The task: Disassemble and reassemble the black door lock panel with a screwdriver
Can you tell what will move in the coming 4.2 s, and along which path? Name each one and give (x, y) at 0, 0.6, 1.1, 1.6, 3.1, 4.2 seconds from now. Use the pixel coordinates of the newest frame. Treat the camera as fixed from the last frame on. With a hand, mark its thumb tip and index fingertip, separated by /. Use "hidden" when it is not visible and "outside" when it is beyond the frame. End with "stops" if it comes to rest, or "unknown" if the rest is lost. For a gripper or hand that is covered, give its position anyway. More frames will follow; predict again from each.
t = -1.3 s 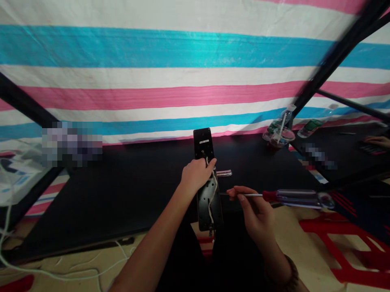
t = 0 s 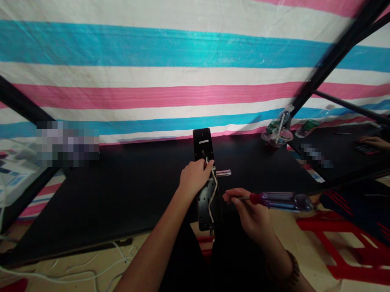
black back cover plate: (207, 182) (204, 181) (203, 176) (203, 176) (202, 172) hidden
screwdriver with purple and red handle: (261, 199) (262, 180) (237, 161) (253, 160) (245, 156) (245, 156)
left hand: (211, 161)/(205, 170) (201, 189)/(207, 185) (197, 181)/(198, 184) (158, 180)/(162, 178) (202, 180)/(192, 168) (204, 178)/(205, 173)
right hand: (232, 199)/(225, 196) (245, 184)/(241, 182) (227, 171)/(222, 171) (244, 167)/(240, 168) (200, 157)/(195, 154) unknown

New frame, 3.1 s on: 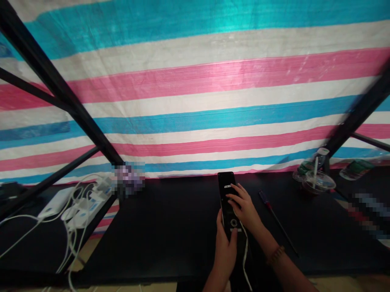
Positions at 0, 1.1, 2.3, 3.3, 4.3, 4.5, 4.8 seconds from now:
black door lock panel body: (232, 223) (234, 230) (235, 229) (236, 235) stops
black back cover plate: (232, 219) hidden (302, 221) stops
white connector cable: (246, 246) (246, 246) (246, 246) (252, 258) (267, 250) (271, 249) (277, 247)
small olive metal plate: hidden (233, 224) (210, 235) stops
left hand: (232, 226)/(221, 210) (234, 225)/(235, 218) (221, 189)/(222, 190) (227, 220)/(214, 209) (226, 216)/(221, 206) stops

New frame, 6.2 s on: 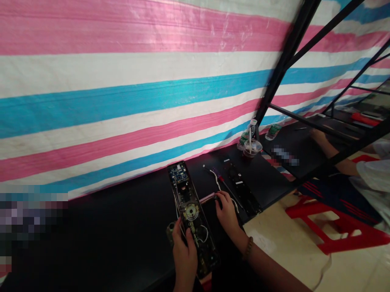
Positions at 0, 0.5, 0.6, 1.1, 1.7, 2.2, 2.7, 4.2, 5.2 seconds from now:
left hand: (186, 229)/(180, 219) (185, 225)/(179, 216) (182, 225)/(180, 216) (181, 230)/(179, 216) (180, 237)/(178, 223) (181, 238)/(181, 225) (186, 234)/(183, 221) (181, 236)/(181, 216) (183, 236)/(177, 216)
right hand: (217, 201)/(213, 194) (205, 211)/(201, 204) (201, 213)/(197, 204) (201, 211)/(198, 199) (204, 216)/(198, 201) (207, 218)/(198, 202) (204, 218)/(200, 201) (206, 212)/(201, 201) (206, 215)/(200, 201)

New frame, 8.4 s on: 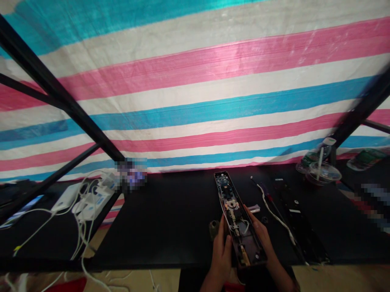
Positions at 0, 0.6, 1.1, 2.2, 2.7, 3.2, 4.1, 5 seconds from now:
left hand: (229, 235)/(225, 215) (226, 233)/(224, 216) (227, 231)/(226, 216) (226, 237)/(223, 218) (229, 243)/(225, 222) (229, 245)/(225, 224) unknown
right hand: (253, 221)/(244, 208) (247, 226)/(243, 208) (248, 228)/(244, 210) (251, 222)/(245, 210) (252, 222)/(245, 211) (255, 223)/(245, 209) (247, 229)/(244, 208) (247, 222)/(244, 208)

